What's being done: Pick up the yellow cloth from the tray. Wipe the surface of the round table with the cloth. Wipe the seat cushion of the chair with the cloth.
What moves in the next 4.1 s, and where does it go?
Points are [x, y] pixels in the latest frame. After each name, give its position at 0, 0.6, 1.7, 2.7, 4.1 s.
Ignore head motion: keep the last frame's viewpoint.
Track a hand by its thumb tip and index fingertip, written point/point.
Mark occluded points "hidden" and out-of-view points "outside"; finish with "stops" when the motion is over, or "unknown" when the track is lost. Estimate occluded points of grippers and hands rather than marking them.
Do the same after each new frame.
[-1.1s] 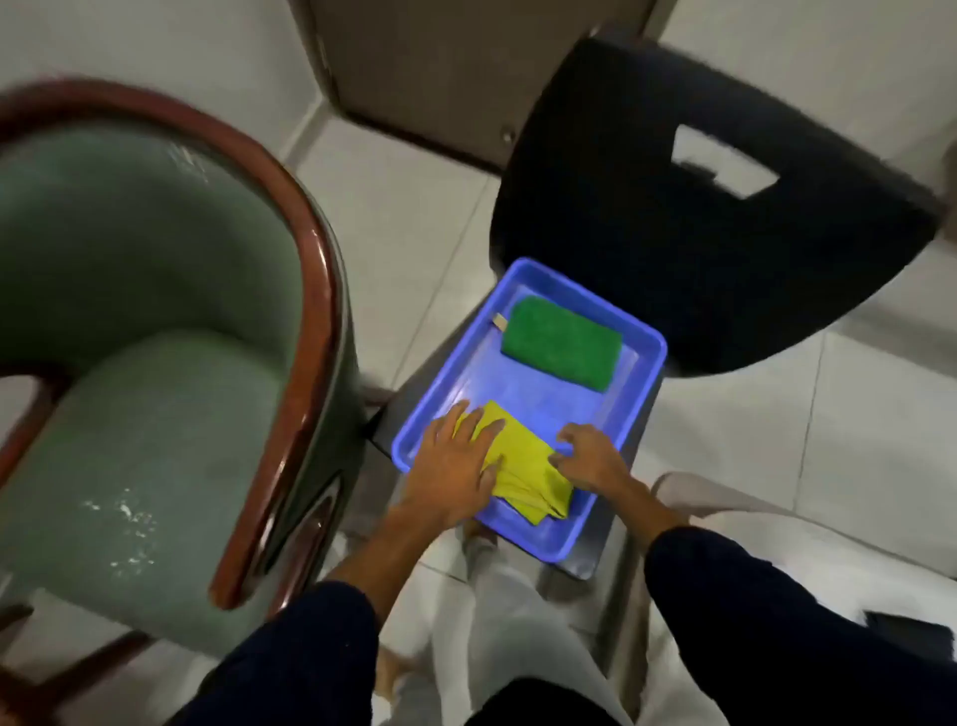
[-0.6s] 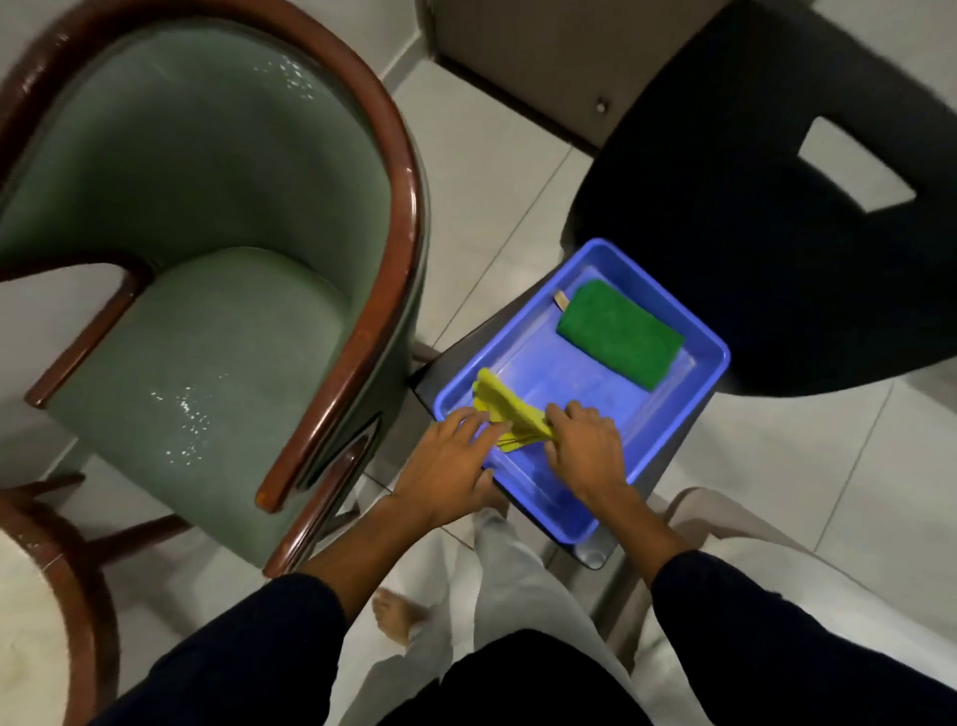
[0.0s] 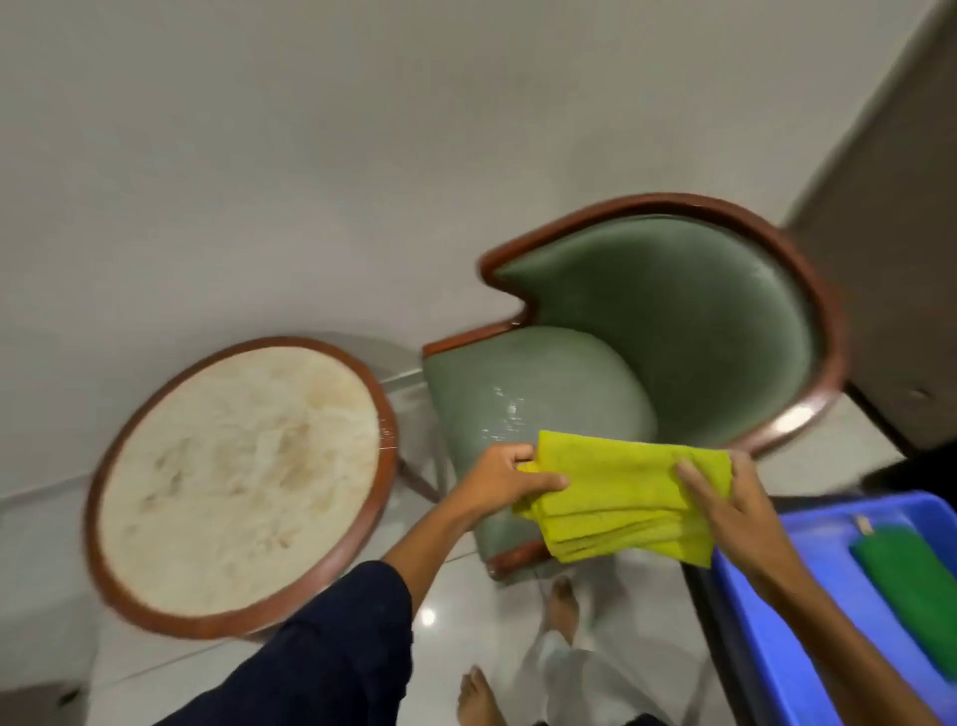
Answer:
yellow cloth: [628, 495] [366, 462] [369, 399] [406, 459] [464, 477]
left hand: [555, 489]/[548, 481] [322, 486]/[310, 493] [276, 461]/[259, 444] [380, 453]/[370, 447] [403, 414]/[391, 399]
right hand: [658, 465]/[676, 461] [395, 437]/[419, 417] [353, 395]/[364, 372] [429, 477]/[439, 464] [461, 495]/[449, 465]

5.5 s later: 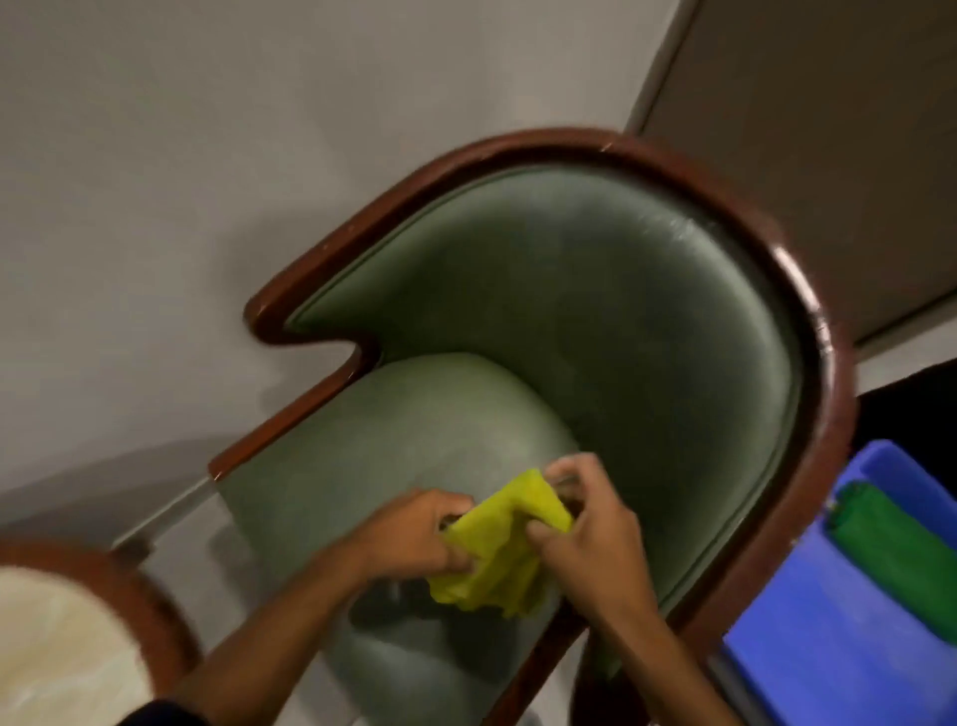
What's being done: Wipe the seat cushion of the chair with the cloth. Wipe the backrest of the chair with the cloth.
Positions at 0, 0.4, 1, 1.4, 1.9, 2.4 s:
yellow cloth: [501, 546] [802, 316] [622, 176] [473, 231] [716, 303] [637, 669]
left hand: [476, 565]/[471, 540] [731, 297]/[727, 253] [454, 293]/[406, 183] [446, 291]/[399, 183] [464, 308]/[421, 214] [671, 700]/[618, 646]
right hand: [530, 528]/[542, 486] [853, 267]/[938, 200] [611, 171]/[639, 124] [502, 270]/[468, 229] [726, 324]/[736, 314] [650, 623]/[683, 664]

